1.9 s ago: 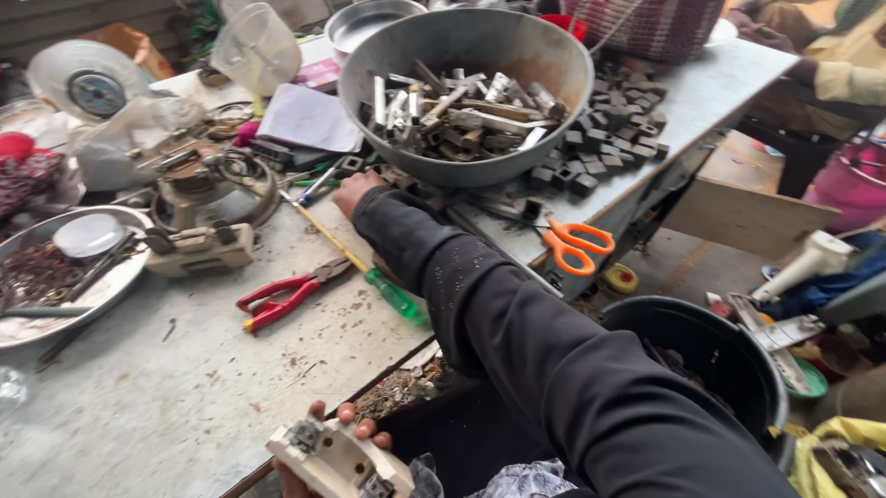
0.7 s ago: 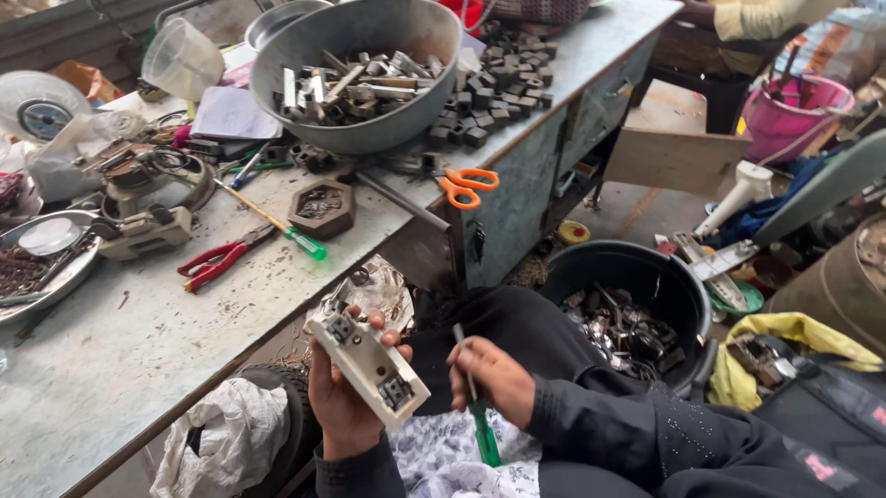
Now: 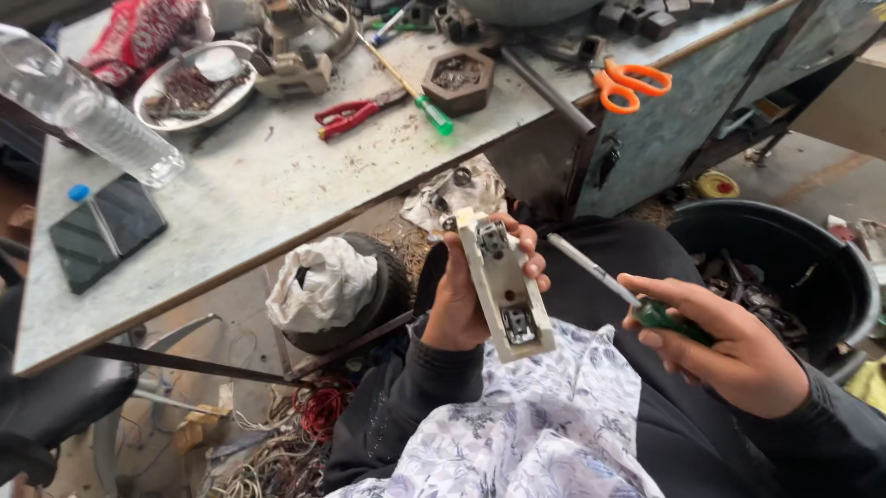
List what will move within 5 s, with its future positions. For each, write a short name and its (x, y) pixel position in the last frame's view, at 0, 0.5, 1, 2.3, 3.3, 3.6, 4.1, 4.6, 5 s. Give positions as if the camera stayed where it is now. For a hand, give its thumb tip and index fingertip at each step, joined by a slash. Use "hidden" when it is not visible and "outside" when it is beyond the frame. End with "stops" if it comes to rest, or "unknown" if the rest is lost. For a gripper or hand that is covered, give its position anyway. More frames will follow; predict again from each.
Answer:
white ceramic fuse holder: (504, 285) (510, 293) (608, 350) (588, 319) (543, 301) (541, 295) (552, 285) (564, 283) (575, 293)
short green-handled screwdriver: (634, 299) (624, 303) (641, 288) (681, 301) (786, 259) (712, 288) (648, 307) (635, 304) (637, 307)
left hand: (442, 238)/(509, 226) (453, 253)/(525, 239) (581, 274)/(638, 306) (601, 330)/(594, 268) (518, 293)/(555, 247) (493, 248)/(574, 255) (507, 240)/(580, 249) (521, 249)/(564, 240) (550, 258)/(557, 226)
right hand: (652, 339)/(624, 279) (651, 345)/(625, 302) (627, 319)/(627, 279) (651, 314)/(662, 271) (795, 291)/(780, 220) (728, 324)/(701, 263) (676, 338)/(634, 283) (653, 333)/(619, 285) (645, 334)/(621, 287)

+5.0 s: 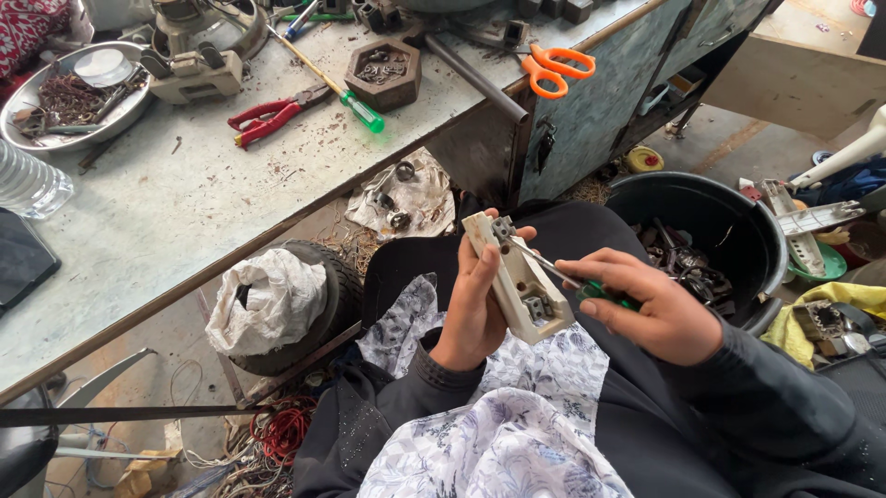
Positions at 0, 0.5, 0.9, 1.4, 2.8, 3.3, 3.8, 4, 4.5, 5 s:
white ceramic fuse holder: (518, 278) (515, 290) (517, 295) (510, 294) (498, 311) (467, 308) (482, 305) (482, 302) (487, 273) (460, 272)
short green-handled screwdriver: (576, 284) (566, 289) (579, 285) (576, 283) (512, 233) (506, 214) (493, 220) (481, 221) (514, 178) (518, 190)
left hand: (488, 246)/(494, 213) (519, 278)/(499, 217) (520, 280)/(510, 220) (504, 264)/(511, 221) (501, 295)/(495, 240) (439, 255)/(500, 258) (444, 261)/(500, 256) (451, 261)/(497, 261) (481, 291)/(484, 229) (426, 274)/(448, 230)
right hand: (586, 310)/(559, 266) (591, 327)/(562, 280) (608, 320)/(575, 276) (601, 318)/(563, 268) (510, 278)/(493, 252) (509, 259)/(483, 229) (497, 273)/(475, 243) (489, 271)/(474, 245) (496, 242)/(502, 213) (526, 233)/(504, 187)

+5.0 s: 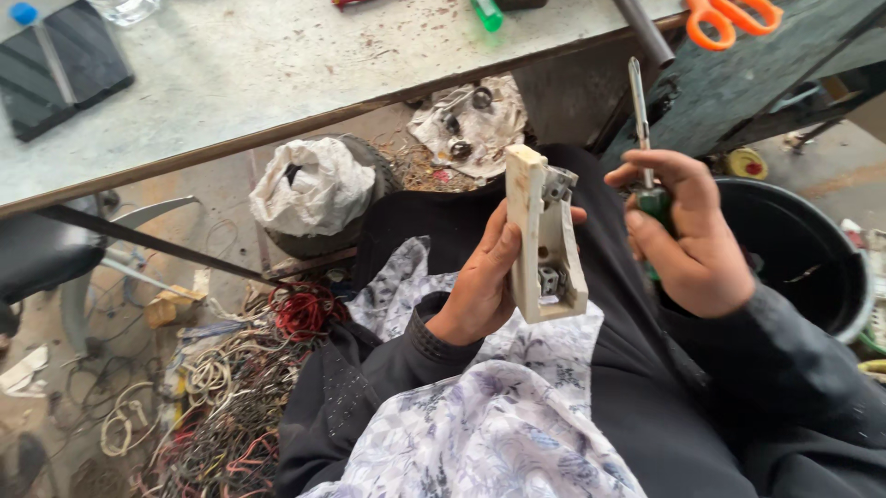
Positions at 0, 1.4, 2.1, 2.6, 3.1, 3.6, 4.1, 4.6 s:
white ceramic fuse holder: (544, 235) (448, 235) (454, 173) (473, 172) (385, 108) (282, 44) (207, 67) (191, 72)
short green-handled screwdriver: (647, 166) (571, 283) (699, 238) (653, 247) (646, 146) (659, 80) (671, 15) (671, 15)
long screwdriver with yellow shaft and green handle: (483, 8) (483, 8) (483, 8) (483, 8) (483, 8) (483, 8) (483, 8) outside
left hand: (510, 225)/(544, 186) (411, 255)/(454, 181) (409, 162)/(475, 139) (429, 152)/(497, 147) (401, 125)/(412, 109) (340, 85)/(302, 45) (269, 86)/(229, 58) (253, 93)/(209, 52)
right hand: (634, 217)/(633, 158) (601, 326)/(561, 268) (714, 284)/(710, 203) (675, 283)/(666, 222) (655, 191)/(656, 143) (642, 22)/outside (423, 21)/outside (353, 43)/(386, 28)

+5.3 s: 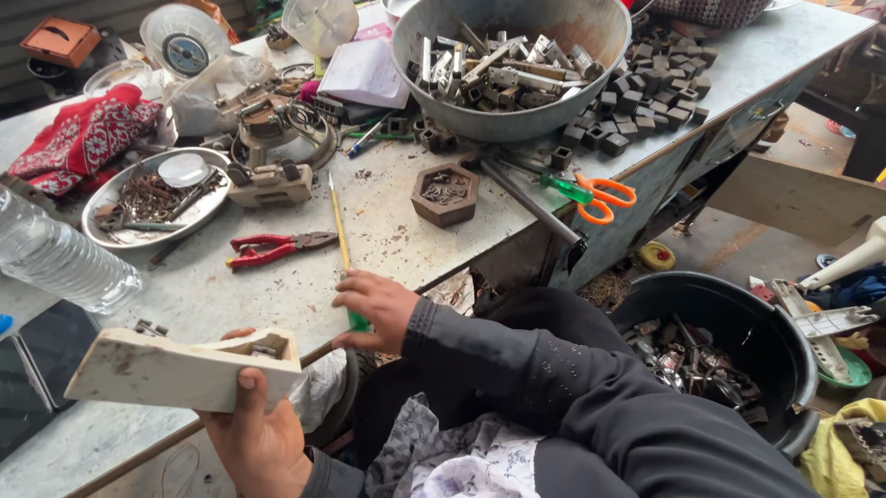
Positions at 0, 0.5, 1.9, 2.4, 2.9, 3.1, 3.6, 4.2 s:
white ceramic fuse holder: (184, 368) (231, 363) (403, 211) (420, 228) (412, 228) (414, 230) (396, 221) (399, 221)
long screwdriver with yellow shaft and green handle: (345, 252) (331, 228) stops
hammer with dark metal handle: (527, 202) (527, 202) (527, 202) (527, 202) (527, 202) (527, 202) (502, 200) (504, 224)
left hand: (252, 372)/(201, 343) (301, 373)/(223, 344) (415, 232)/(359, 190) (424, 252)/(375, 211) (421, 253)/(369, 223) (424, 254)/(373, 225) (406, 246)/(356, 219) (407, 247)/(359, 215)
right hand: (343, 341)/(341, 302) (384, 252)/(378, 203) (532, 237)/(541, 205) (523, 237)/(536, 190) (666, 209)/(784, 178) (567, 232)/(597, 185) (523, 232)/(516, 204) (524, 262)/(530, 228)

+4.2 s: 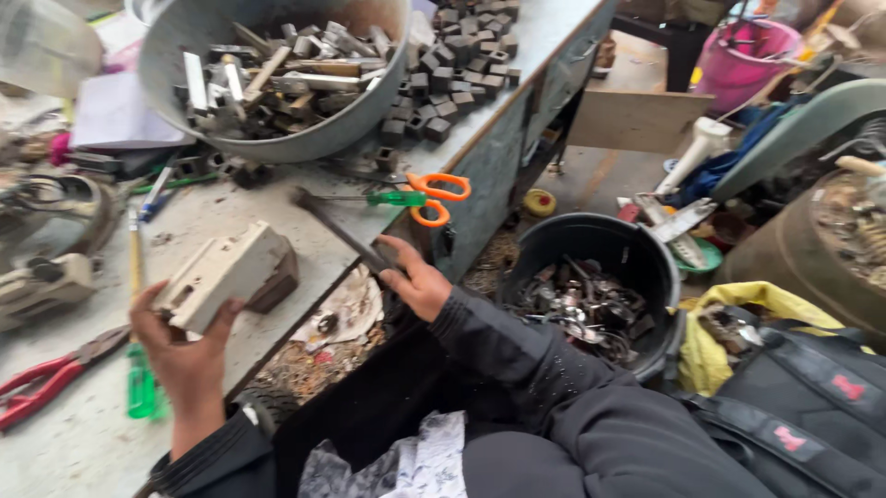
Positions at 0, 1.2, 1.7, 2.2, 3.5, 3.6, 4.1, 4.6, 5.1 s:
white ceramic fuse holder: (221, 277) (227, 264) (218, 281) (224, 274) (226, 265) (226, 265) (241, 266) stops
hammer with dark metal handle: (352, 239) (304, 224) (326, 205) (303, 237) (322, 194) (323, 200) (308, 204) (327, 208) (327, 208)
left hand: (239, 304)/(166, 286) (244, 290)/(166, 271) (238, 300)/(160, 278) (247, 288)/(173, 268) (243, 288)/(170, 271) (244, 289)/(172, 270) (248, 296)/(196, 278) (257, 298)/(188, 273) (133, 343)/(110, 334)
right hand: (385, 273)/(383, 235) (360, 271)/(334, 227) (386, 278)/(353, 217) (362, 283)/(331, 241) (368, 246)/(345, 200) (364, 237)/(343, 200) (349, 216)/(334, 198) (416, 226)/(405, 201) (447, 235)/(438, 210)

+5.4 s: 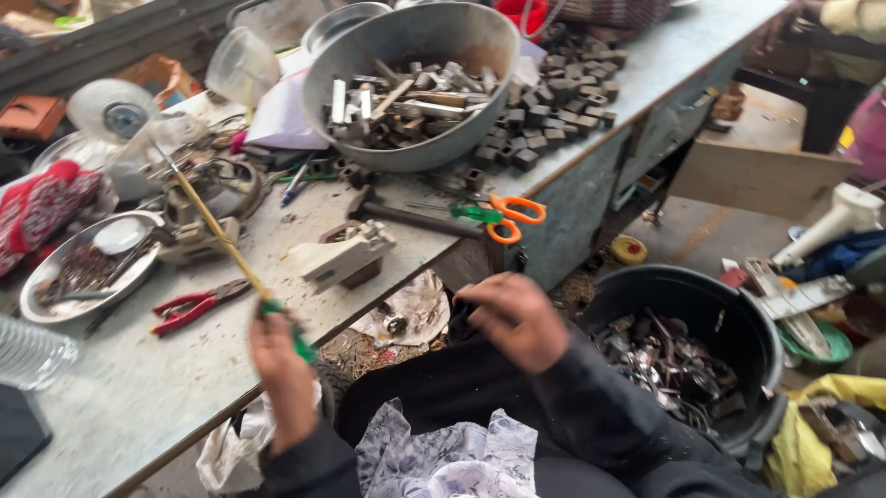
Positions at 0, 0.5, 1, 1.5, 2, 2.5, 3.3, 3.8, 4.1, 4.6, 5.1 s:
white ceramic fuse holder: (341, 256) (341, 256) (341, 256) (341, 256) (341, 256) (349, 238) (357, 238) (359, 239) (360, 237) stops
long screwdriver with yellow shaft and green handle: (238, 259) (430, 266) (398, 313) (406, 324) (435, 328) (471, 305) (466, 309) (470, 308) (470, 296) (467, 298) (462, 282)
left hand: (279, 314)/(276, 296) (451, 301)/(451, 256) (288, 266)/(335, 262) (176, 266)/(215, 245) (257, 260)/(274, 251) (369, 253)/(343, 213) (380, 264)/(348, 231) (377, 271)/(348, 238) (376, 271)/(348, 237) (379, 263)/(351, 212) (377, 255)/(355, 211)
right hand: (475, 320)/(464, 292) (511, 355)/(495, 302) (493, 373)/(478, 336) (503, 374)/(482, 361) (527, 368)/(501, 367) (537, 351)/(514, 351) (529, 353)/(507, 353) (535, 349)/(511, 345) (532, 346)/(517, 314) (530, 347)/(518, 316) (533, 341)/(516, 299)

